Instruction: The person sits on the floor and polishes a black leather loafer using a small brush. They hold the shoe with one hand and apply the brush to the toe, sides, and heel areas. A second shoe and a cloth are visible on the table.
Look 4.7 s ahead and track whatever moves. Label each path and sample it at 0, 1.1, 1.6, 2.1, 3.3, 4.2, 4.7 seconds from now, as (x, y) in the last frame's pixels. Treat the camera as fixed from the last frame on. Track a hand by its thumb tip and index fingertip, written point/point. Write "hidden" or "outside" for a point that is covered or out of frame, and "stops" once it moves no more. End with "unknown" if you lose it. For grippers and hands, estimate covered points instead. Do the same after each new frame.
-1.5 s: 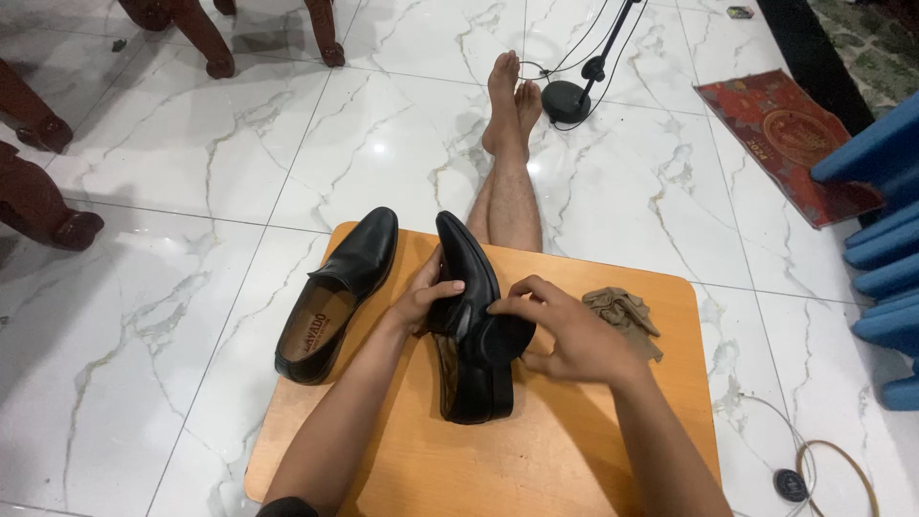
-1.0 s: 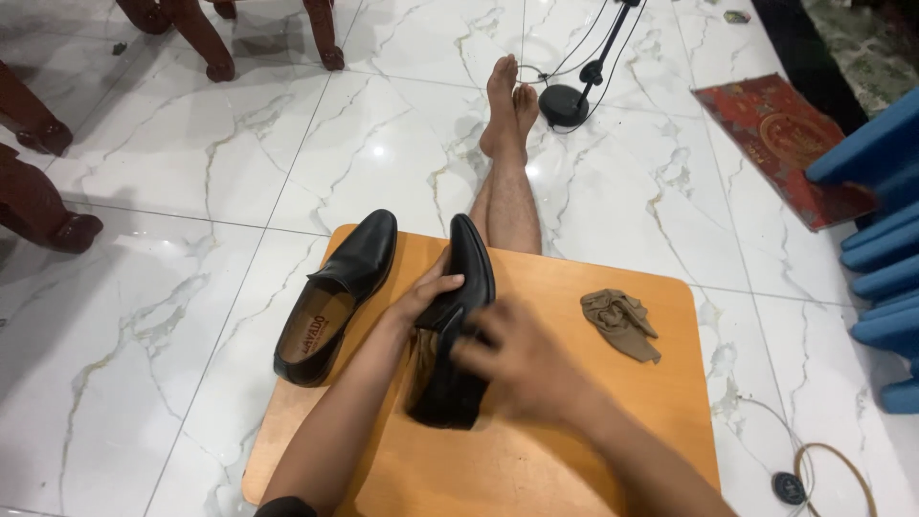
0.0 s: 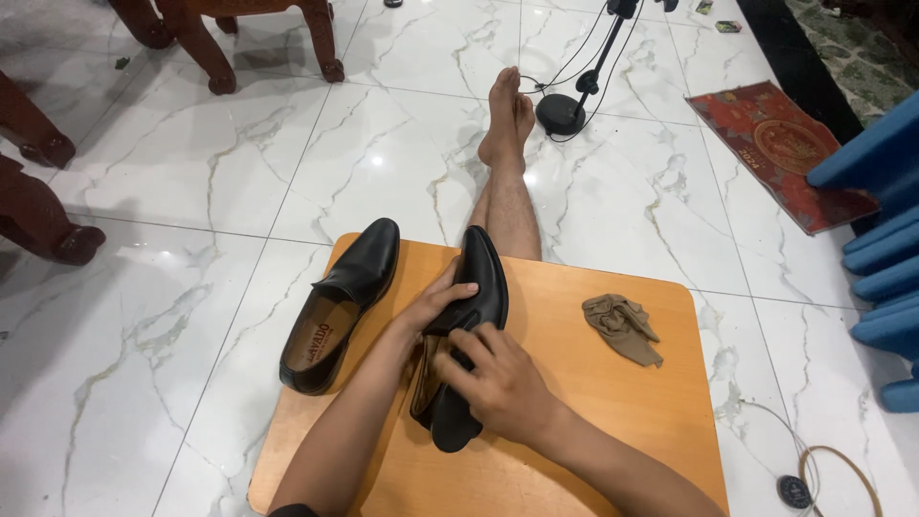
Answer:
black leather loafer: (459, 320) (460, 332) (455, 336) (445, 383) (455, 378) (502, 383) (487, 369)
small round black shoe brush: (452, 421) (434, 423) (461, 376) (484, 340) (496, 335) (521, 283) (498, 286)
left hand: (470, 291)/(478, 255) (466, 280)/(466, 241) (468, 297)/(474, 252) (483, 289)/(502, 295) (476, 293)/(494, 293) (494, 299)/(509, 262) (470, 282)/(482, 247)
right hand: (455, 367)/(442, 356) (407, 461)/(434, 415) (431, 416)/(426, 359) (452, 365)/(463, 306) (474, 368)/(474, 301) (541, 268)/(542, 263) (505, 292)/(519, 293)

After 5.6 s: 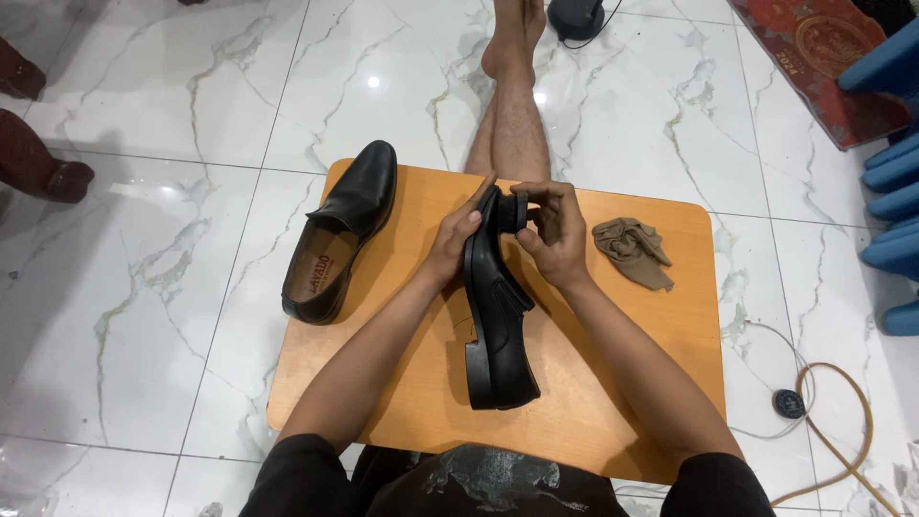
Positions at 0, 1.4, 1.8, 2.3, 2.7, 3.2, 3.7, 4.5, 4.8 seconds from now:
right hand: (514, 230)/(527, 193) (532, 224)/(517, 172) (529, 222)/(517, 179) (520, 225)/(522, 176) (529, 225)/(521, 177) (530, 216)/(526, 176) (531, 209)/(527, 175) stops

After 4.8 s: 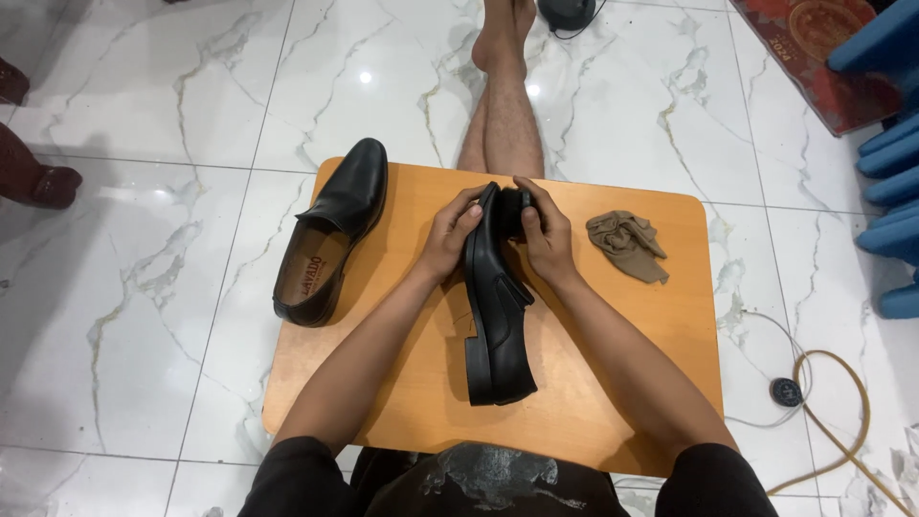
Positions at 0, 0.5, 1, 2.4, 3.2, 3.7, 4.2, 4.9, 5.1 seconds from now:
right hand: (529, 209)/(517, 179) (527, 216)/(517, 179) (530, 228)/(518, 185) (529, 228)/(518, 193) (525, 230)/(517, 191) (522, 228)/(512, 194) (525, 224)/(511, 194) (530, 227)/(516, 195) (522, 224)/(515, 192)

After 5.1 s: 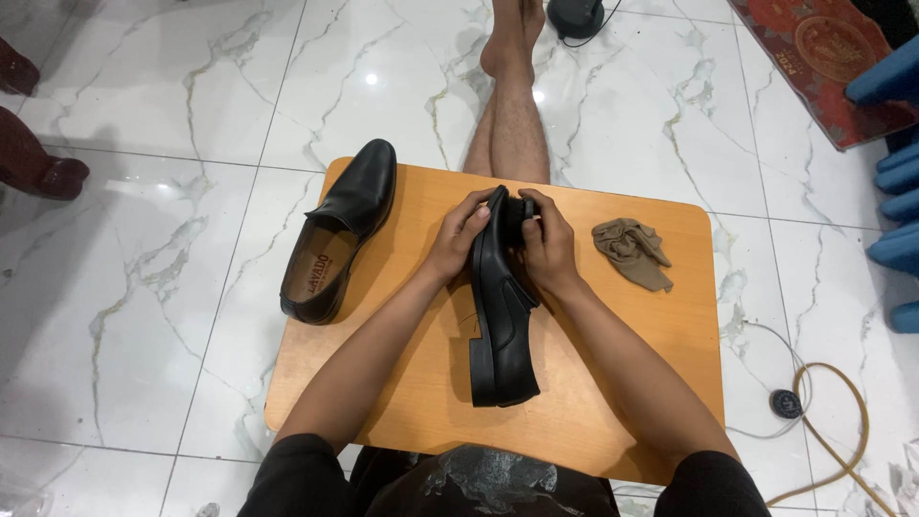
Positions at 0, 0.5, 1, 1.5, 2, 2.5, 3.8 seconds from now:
black leather loafer: (500, 300) (499, 301) (498, 301) (478, 299) (450, 310) (448, 319) (443, 341)
small round black shoe brush: (520, 220) (525, 229) (518, 223) (515, 224) (492, 256) (506, 237) (484, 324)
left hand: (484, 209)/(499, 192) (484, 210)/(499, 193) (483, 210)/(498, 193) (474, 205)/(501, 199) (479, 210)/(508, 216) (483, 265)/(504, 226) (500, 252)/(508, 260)
right hand: (528, 223)/(522, 192) (537, 231)/(522, 199) (526, 222)/(516, 196) (505, 232)/(508, 182) (459, 292)/(455, 235) (474, 267)/(473, 226) (459, 346)/(467, 299)

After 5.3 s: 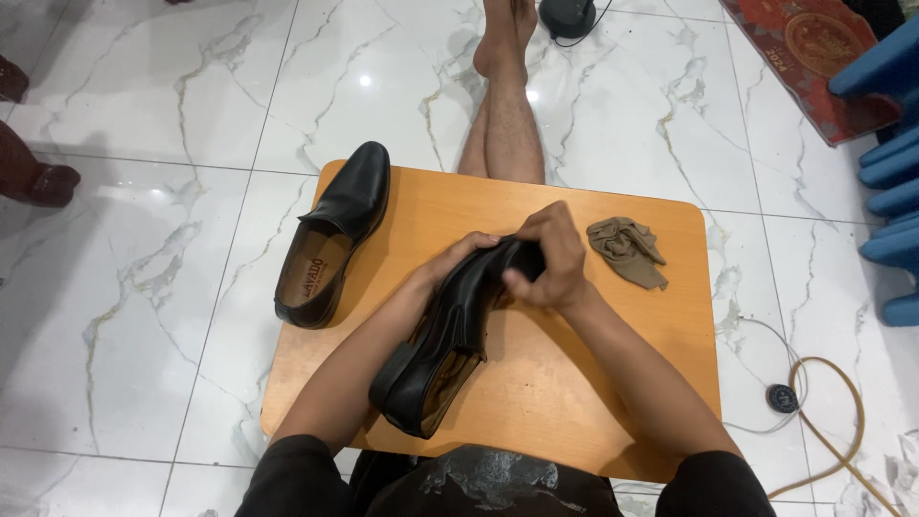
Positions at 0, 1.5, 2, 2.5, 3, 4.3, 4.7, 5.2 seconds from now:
black leather loafer: (448, 330) (453, 342) (450, 343) (450, 345) (452, 336) (469, 307) stops
small round black shoe brush: (526, 260) (518, 282) (539, 255) (537, 266) (531, 254) (508, 208) stops
left hand: (491, 225)/(503, 247) (505, 246)/(508, 252) (519, 257)/(521, 266) (505, 255)/(508, 261) (510, 240)/(513, 261) (461, 217)/(479, 206) (466, 211)/(491, 189) (469, 218)/(495, 193)
right hand: (502, 275)/(518, 235) (491, 305)/(501, 255) (522, 268)/(531, 234) (516, 290)/(526, 243) (508, 275)/(517, 233) (529, 182)/(509, 195) (523, 182)/(504, 184) (531, 175)/(518, 199)

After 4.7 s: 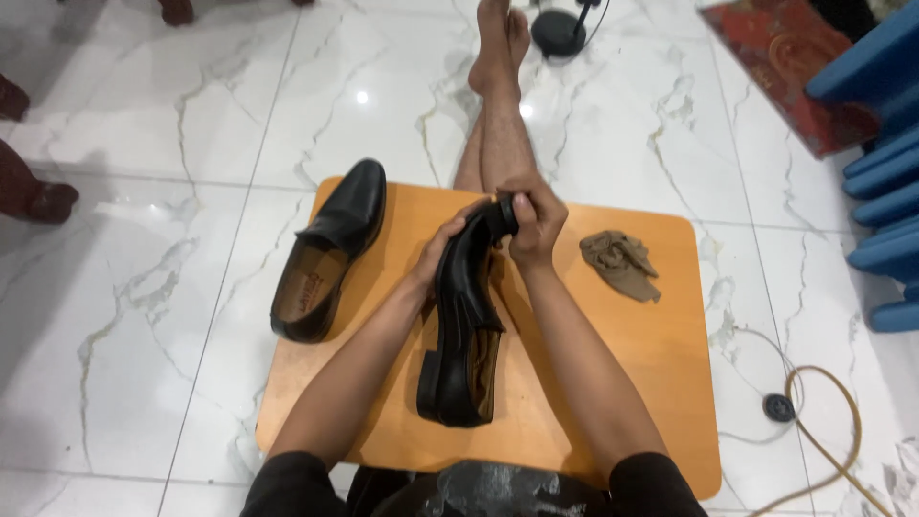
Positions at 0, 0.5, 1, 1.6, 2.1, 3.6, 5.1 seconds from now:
left hand: (462, 217)/(487, 196) (465, 224)/(491, 200) (469, 224)/(493, 192) stops
right hand: (518, 189)/(500, 191) (526, 183)/(514, 206) (529, 186)/(516, 210) (524, 187)/(514, 209) (532, 179)/(510, 193) (531, 184)/(508, 199) (532, 188)/(508, 206)

